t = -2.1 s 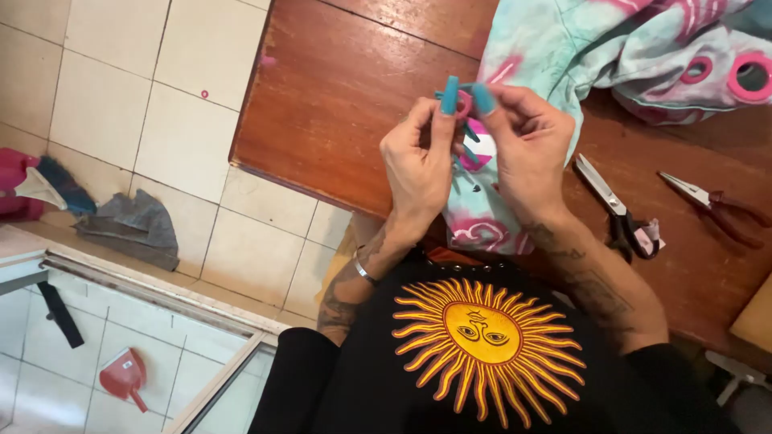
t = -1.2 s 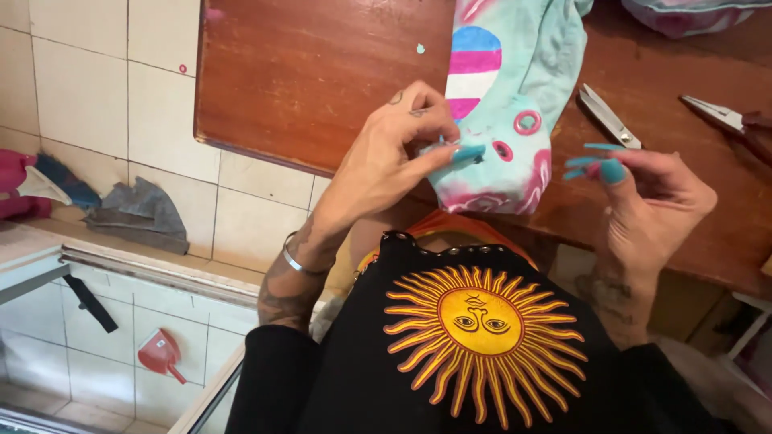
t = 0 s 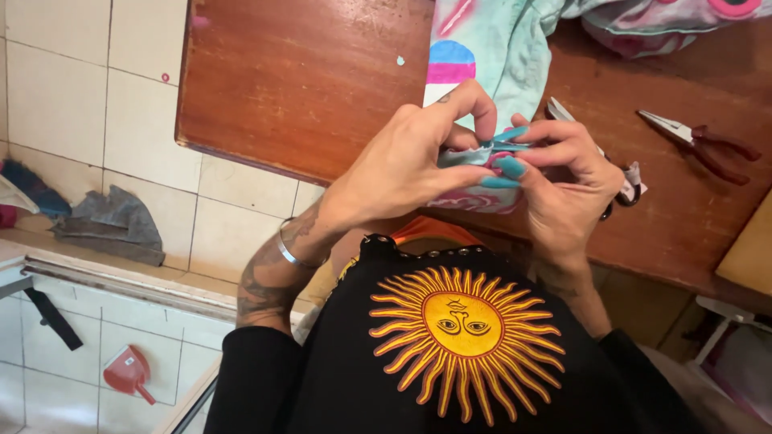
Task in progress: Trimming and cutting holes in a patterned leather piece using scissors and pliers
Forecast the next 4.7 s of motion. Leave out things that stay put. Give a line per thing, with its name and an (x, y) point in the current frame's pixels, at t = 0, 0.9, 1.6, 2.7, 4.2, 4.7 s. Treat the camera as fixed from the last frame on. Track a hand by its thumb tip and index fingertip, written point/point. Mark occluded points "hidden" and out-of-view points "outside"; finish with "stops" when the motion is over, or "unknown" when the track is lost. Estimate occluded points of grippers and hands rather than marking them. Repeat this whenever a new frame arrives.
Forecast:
mint and pink patterned garment: (492, 72) (506, 83) (501, 93) (503, 110) (466, 114) (491, 110)
small pink grommet: hidden hidden hidden (490, 245) (509, 269) hidden
left hand: (494, 173)/(478, 138) (486, 215)/(496, 200) (470, 224)/(476, 220) (481, 246)/(471, 235) (496, 289)/(479, 267) (520, 283)/(531, 252)
right hand: (505, 156)/(519, 158) (534, 209)/(526, 212) (573, 221)/(558, 214) (552, 267)/(523, 251) (574, 250)/(560, 272) (587, 264)/(569, 266)

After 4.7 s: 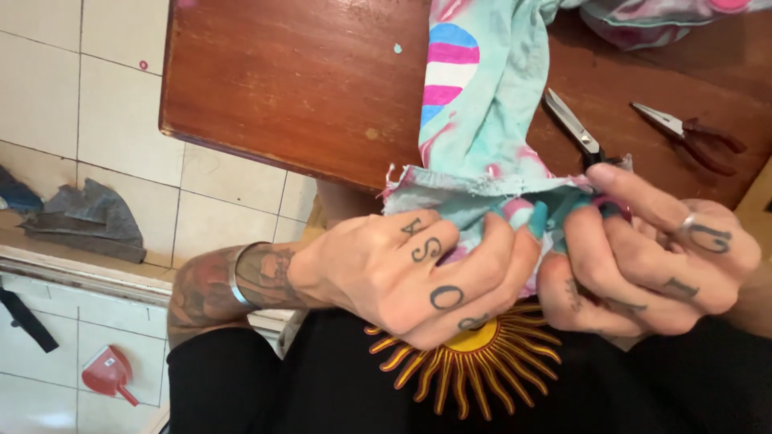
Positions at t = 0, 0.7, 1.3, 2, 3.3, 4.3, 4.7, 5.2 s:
mint and pink patterned garment: (492, 90) (495, 63) (487, 83) (455, 79) (472, 85) (484, 65) (484, 64) (496, 53)
small pink grommet: hidden hidden (520, 239) hidden hidden hidden (497, 164) hidden
left hand: (520, 272)/(530, 240) (501, 241)/(514, 199) (469, 290)/(479, 272) (435, 190)/(420, 223) (461, 194)/(463, 154) (489, 174)/(473, 145) (395, 148)/(408, 159) (494, 175)/(497, 168)
right hand: (584, 253)/(565, 255) (585, 206)/(555, 219) (579, 210)/(564, 237) (456, 232)/(467, 203) (537, 197)/(510, 189) (517, 171)/(499, 174) (522, 157)/(498, 173) (503, 183)/(477, 171)

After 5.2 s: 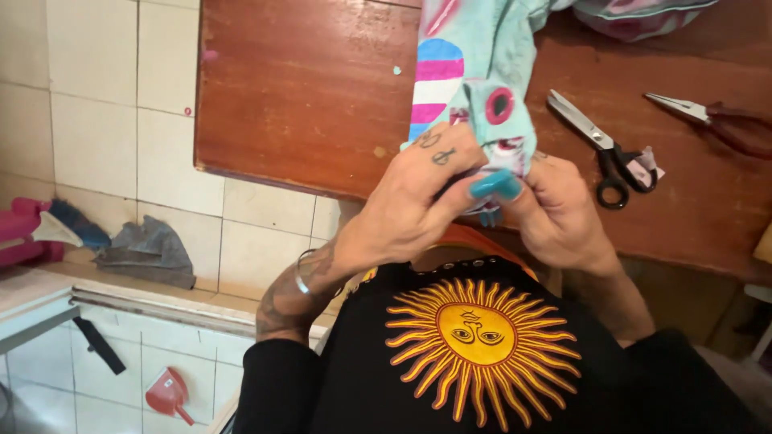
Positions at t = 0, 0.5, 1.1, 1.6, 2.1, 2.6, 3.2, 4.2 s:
mint and pink patterned garment: (482, 66) (491, 65) (502, 61) (499, 70) (475, 104) (483, 88) (480, 50) (483, 17)
small pink grommet: hidden hidden hidden hidden hidden (496, 174) hidden (454, 145)
left hand: (486, 180)/(494, 173) (468, 161)/(471, 191) (498, 169)/(491, 199) (492, 185)/(471, 183) (477, 227)/(452, 220) (418, 152)/(424, 158) (442, 159)/(455, 160) (460, 197)/(472, 144)
right hand: (507, 188)/(483, 178) (491, 184)/(481, 180) (517, 157)/(499, 170) (513, 162)/(504, 177) (481, 222)/(470, 209) (518, 162)/(496, 171) (452, 170)/(465, 169) (472, 135)/(462, 131)

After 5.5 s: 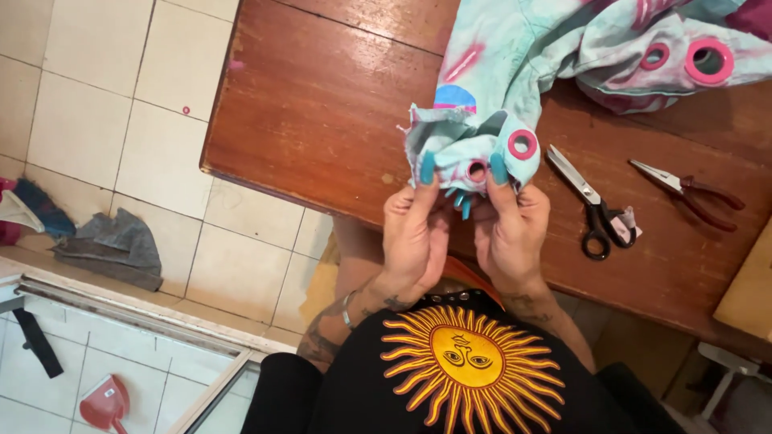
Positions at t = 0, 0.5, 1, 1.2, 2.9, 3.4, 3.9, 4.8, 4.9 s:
mint and pink patterned garment: (513, 72) (495, 81) (497, 70) (503, 67) (489, 46) (489, 70) (491, 72) (509, 71) (510, 73)
small pink grommet: (476, 171) hidden hidden hidden (408, 162) (475, 157) hidden hidden hidden
left hand: (429, 175)/(444, 173) (443, 169)/(445, 172) (447, 170)/(457, 152) (459, 182)/(463, 169) (387, 159)/(413, 159) (453, 161)/(476, 162) (467, 161)/(467, 165) (483, 153)/(483, 146) (481, 154)/(482, 147)
right hand: (490, 169)/(475, 173) (456, 192)/(457, 207) (572, 189)/(587, 164) (486, 177)/(527, 144) unknown

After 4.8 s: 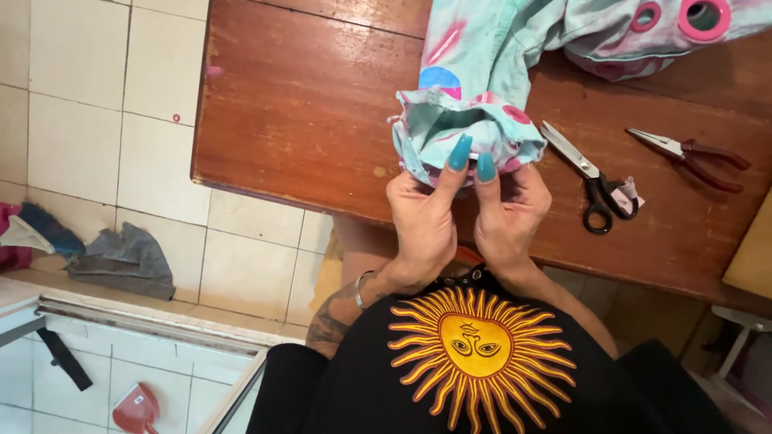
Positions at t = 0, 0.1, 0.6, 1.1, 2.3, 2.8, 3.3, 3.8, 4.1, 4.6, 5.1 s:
red-handled needle-nose pliers: (683, 151) (683, 151) (683, 151) (683, 151) (697, 150) (694, 166) (555, 205) (592, 187) (558, 187) (537, 185) (538, 184)
small pink grommet: hidden hidden hidden (491, 170) (478, 144) (503, 133) (502, 139) (497, 132) (506, 143) hidden hidden
white grommet washer ring: (473, 157) (478, 161) (473, 167) (493, 164) (482, 143) (507, 131) (506, 137) (500, 130) (509, 141) stops
left hand: (469, 148)/(469, 140) (468, 149)/(468, 142) (466, 149)/(464, 142) (494, 151)/(489, 145) (469, 136)/(460, 118) (494, 123)/(487, 104) (496, 127)/(486, 107) (494, 124)/(482, 107) (502, 131)/(492, 117) (506, 134)/(497, 118) (501, 136)/(489, 122)
right hand: (480, 160)/(480, 167) (484, 162)/(477, 169) (485, 168)/(478, 172) (509, 155)/(495, 166) (708, 169)/(734, 143) (682, 176)/(697, 193) (535, 210)/(546, 226) (585, 203)/(586, 207) (553, 196)/(562, 198) (530, 193)/(541, 208) (532, 196)/(543, 209)

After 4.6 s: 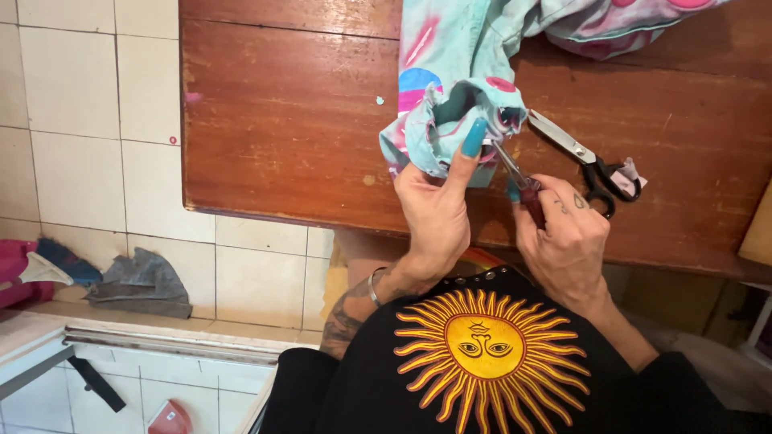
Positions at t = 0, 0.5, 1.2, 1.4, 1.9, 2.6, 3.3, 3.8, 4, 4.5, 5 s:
mint and pink patterned garment: (461, 60) (461, 64) (462, 62) (459, 63) (462, 60) (445, 93) (436, 107) (473, 96) (472, 85) (468, 83) (454, 84)
red-handled needle-nose pliers: (523, 183) (524, 183) (518, 190) (518, 194) (512, 199) (538, 186) (530, 192) (558, 202) (655, 188) (629, 216) (602, 211)
small pink grommet: hidden hidden hidden hidden (476, 147) (464, 199) (461, 201) (492, 209) (485, 205) (506, 201) (505, 204)
white grommet washer ring: (486, 147) (486, 149) (480, 148) (480, 149) (473, 143) (463, 196) (460, 198) (490, 212) (485, 208) (506, 205) (505, 208)
left hand: (480, 140)/(471, 123) (477, 140)/(464, 127) (471, 139)/(452, 131) (475, 138)/(456, 130) (486, 162)/(473, 152) (461, 208)/(461, 204) (459, 215)/(461, 206) (477, 185)/(487, 190) (461, 195)/(468, 192) (479, 207)/(492, 184) (469, 213)/(484, 196)
right hand: (518, 192)/(530, 206) (519, 196)/(532, 207) (515, 200)/(528, 213) (512, 200)/(525, 219) (504, 197)/(512, 221) (570, 166)/(577, 172) (556, 179)/(570, 181) (560, 207)/(573, 202) (623, 169)/(661, 155) (621, 165)/(659, 141) (600, 167)/(654, 162)

